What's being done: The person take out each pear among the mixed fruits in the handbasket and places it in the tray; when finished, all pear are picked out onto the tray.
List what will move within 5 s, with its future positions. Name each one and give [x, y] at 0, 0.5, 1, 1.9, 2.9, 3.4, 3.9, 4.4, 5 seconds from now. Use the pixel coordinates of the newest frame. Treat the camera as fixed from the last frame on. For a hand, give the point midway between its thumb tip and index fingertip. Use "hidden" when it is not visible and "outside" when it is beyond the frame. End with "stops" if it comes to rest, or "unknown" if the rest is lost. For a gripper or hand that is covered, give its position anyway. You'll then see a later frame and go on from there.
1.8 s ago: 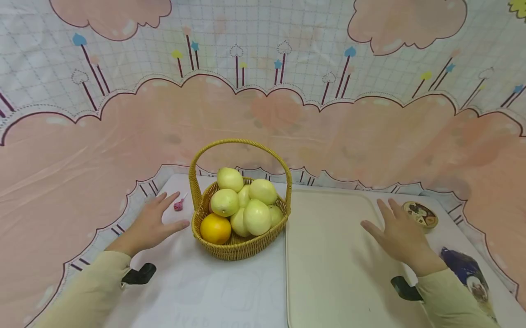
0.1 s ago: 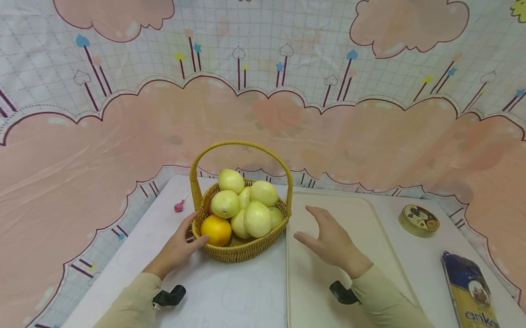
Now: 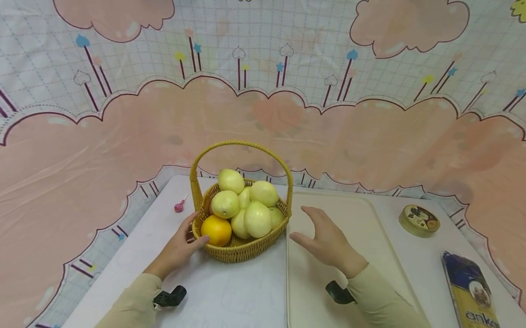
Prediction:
pale green pear: [257, 219] [257, 219] [257, 219] [257, 219] [258, 220] [262, 222] [280, 223] [309, 218] [312, 210]
right hand: [291, 220] [269, 221] [256, 217] [249, 213] [250, 216] [256, 220] [275, 221] [303, 217] [308, 208]

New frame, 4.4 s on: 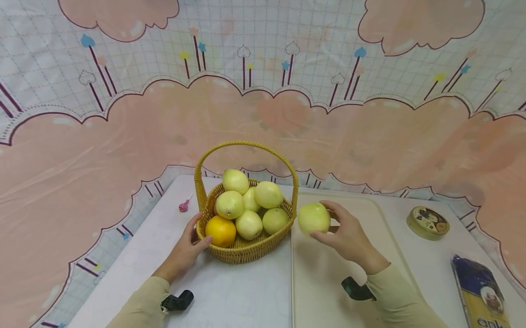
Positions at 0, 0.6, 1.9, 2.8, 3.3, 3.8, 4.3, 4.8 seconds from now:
pale green pear: [314, 220] [318, 211] [312, 196] [309, 198] [304, 196] stops
right hand: [308, 219] [313, 209] [307, 192] [306, 191] [301, 191] [302, 190] [309, 191] [314, 197]

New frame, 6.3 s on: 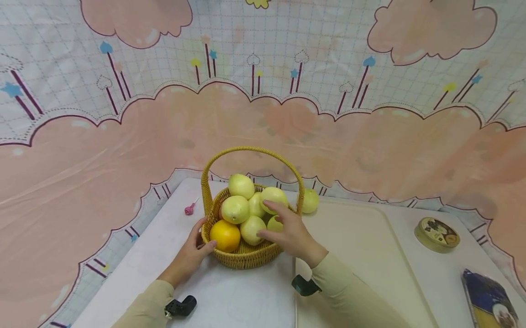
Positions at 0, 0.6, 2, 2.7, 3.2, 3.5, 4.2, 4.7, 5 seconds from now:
pale green pear: [235, 210] [235, 210] [240, 210] [257, 225] [256, 227] [256, 227] [255, 228] [260, 226] [271, 225]
right hand: [254, 217] [233, 211] [233, 209] [252, 220] [251, 220] [250, 220] [246, 224] [251, 221] [261, 221]

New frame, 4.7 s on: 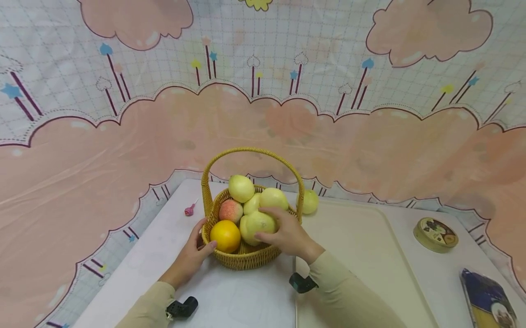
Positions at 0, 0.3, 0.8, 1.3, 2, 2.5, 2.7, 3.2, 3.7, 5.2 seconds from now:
pale green pear: [261, 227] [271, 225] [299, 224] [323, 216] [348, 212] [349, 211] [347, 212] [345, 209] [342, 208] [339, 204]
right hand: [251, 222] [261, 222] [290, 220] [317, 210] [341, 203] stops

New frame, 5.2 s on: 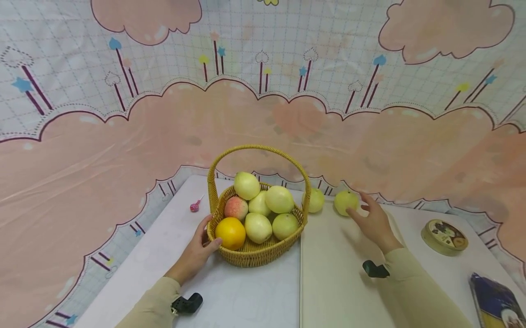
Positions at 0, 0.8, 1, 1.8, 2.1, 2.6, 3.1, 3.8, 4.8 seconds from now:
right hand: [348, 200] [344, 212] [336, 215] [294, 222] [278, 219] [269, 205] [268, 197] stops

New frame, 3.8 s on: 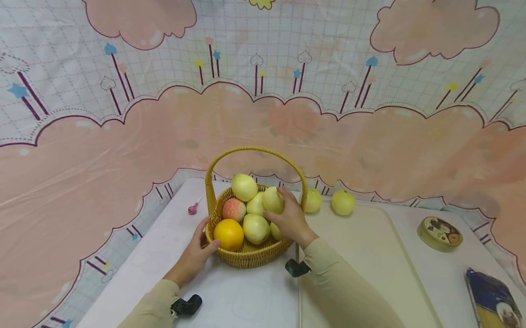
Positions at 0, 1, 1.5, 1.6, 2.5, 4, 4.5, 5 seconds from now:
pale green pear: [275, 200] [270, 201] [266, 204] [266, 204] [268, 203] [268, 213] stops
right hand: [265, 199] [264, 199] [262, 200] [261, 200] [264, 200] [263, 211] stops

